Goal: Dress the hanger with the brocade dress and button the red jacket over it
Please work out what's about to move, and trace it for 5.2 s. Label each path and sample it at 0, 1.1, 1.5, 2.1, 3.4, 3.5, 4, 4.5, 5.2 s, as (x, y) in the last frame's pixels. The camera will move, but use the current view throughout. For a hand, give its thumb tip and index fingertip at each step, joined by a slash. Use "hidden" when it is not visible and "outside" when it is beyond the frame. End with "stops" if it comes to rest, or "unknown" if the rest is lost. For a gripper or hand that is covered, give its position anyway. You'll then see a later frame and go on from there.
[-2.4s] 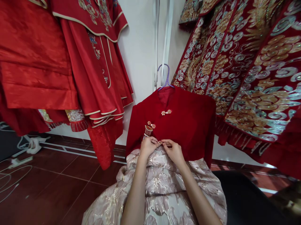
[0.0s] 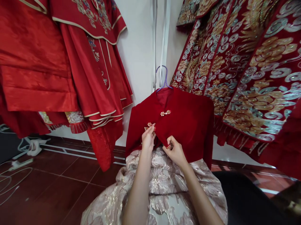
red velvet jacket: (171, 125) (173, 124) (172, 125) (181, 116) (204, 139) (193, 140) (139, 141) stops
pale pink brocade dress: (160, 187) (160, 187) (160, 187) (160, 187) (158, 175) (159, 174) (161, 175) (161, 177) (163, 181)
purple hanger: (164, 87) (164, 87) (164, 87) (164, 87) (166, 96) (166, 96) (166, 97) (165, 97) (161, 98)
left hand: (154, 127)/(155, 124) (168, 114)/(167, 115) (166, 109)/(165, 109) (147, 117)/(144, 121) (145, 105)/(136, 109) (145, 105)/(137, 109) (147, 103)/(139, 107) unknown
right hand: (165, 146)/(169, 145) (180, 158)/(179, 151) (168, 116)/(168, 109) (179, 106)/(193, 97) (201, 93)/(208, 101) unknown

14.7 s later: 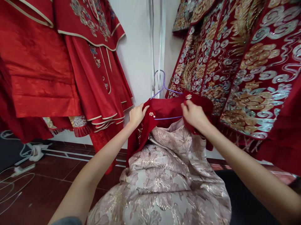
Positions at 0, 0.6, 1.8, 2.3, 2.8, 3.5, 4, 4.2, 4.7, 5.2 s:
red velvet jacket: (168, 112) (179, 117) (176, 122) (177, 124) (176, 124) (174, 125) (171, 125) stops
left hand: (149, 107)/(145, 108) (149, 107)/(145, 108) (200, 175)/(191, 136) (170, 133)/(167, 129) (155, 127)/(153, 117) (167, 117)/(165, 116) (165, 119)/(163, 118) stops
right hand: (183, 105)/(183, 107) (190, 140)/(188, 131) (201, 132)/(200, 124) (188, 132)/(189, 124) (190, 134)/(190, 129) (183, 128)/(182, 124) (170, 115)/(171, 114) (168, 119)/(168, 117) (166, 116)/(167, 114) (167, 115)/(166, 113)

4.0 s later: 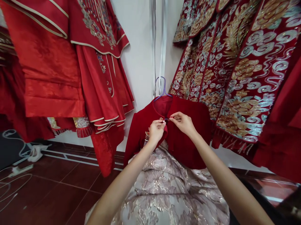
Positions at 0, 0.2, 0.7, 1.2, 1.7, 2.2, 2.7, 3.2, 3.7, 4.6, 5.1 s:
left hand: (165, 123)/(163, 121) (165, 122)/(164, 120) (164, 123)/(163, 121) (166, 122)/(163, 121) (164, 121)/(165, 120) (168, 120)/(169, 120) (161, 118)/(162, 120) (151, 133)/(157, 134) (164, 133)/(162, 133) (152, 134)/(149, 128) (151, 131)/(149, 127)
right hand: (170, 119)/(170, 118) (167, 122)/(167, 121) (166, 119)/(166, 118) (167, 119)/(165, 117) (166, 120)/(168, 117) (169, 120)/(171, 116) (181, 135)/(180, 128) (167, 143)/(165, 136) (165, 140)/(163, 134) (160, 133)/(158, 130) (152, 129)/(150, 128)

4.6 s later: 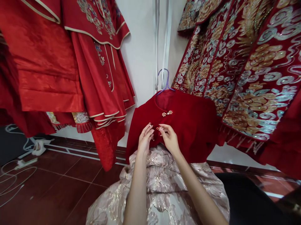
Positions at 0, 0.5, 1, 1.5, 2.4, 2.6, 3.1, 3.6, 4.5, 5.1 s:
left hand: (153, 130)/(151, 124) (152, 128)/(150, 123) (151, 127)/(151, 124) (150, 127)/(151, 125) (158, 144)/(154, 140) (156, 145)/(154, 139) (157, 142)/(154, 138) (155, 141)/(154, 139) (154, 141)/(155, 139) (150, 139)/(148, 137)
right hand: (162, 129)/(160, 126) (154, 125)/(152, 124) (154, 126)/(152, 124) (154, 124)/(153, 124) (161, 144)/(163, 143) (159, 144)/(160, 144) (158, 139)/(159, 139) (157, 139)/(157, 139) (157, 138)/(156, 137) (168, 142)/(165, 142)

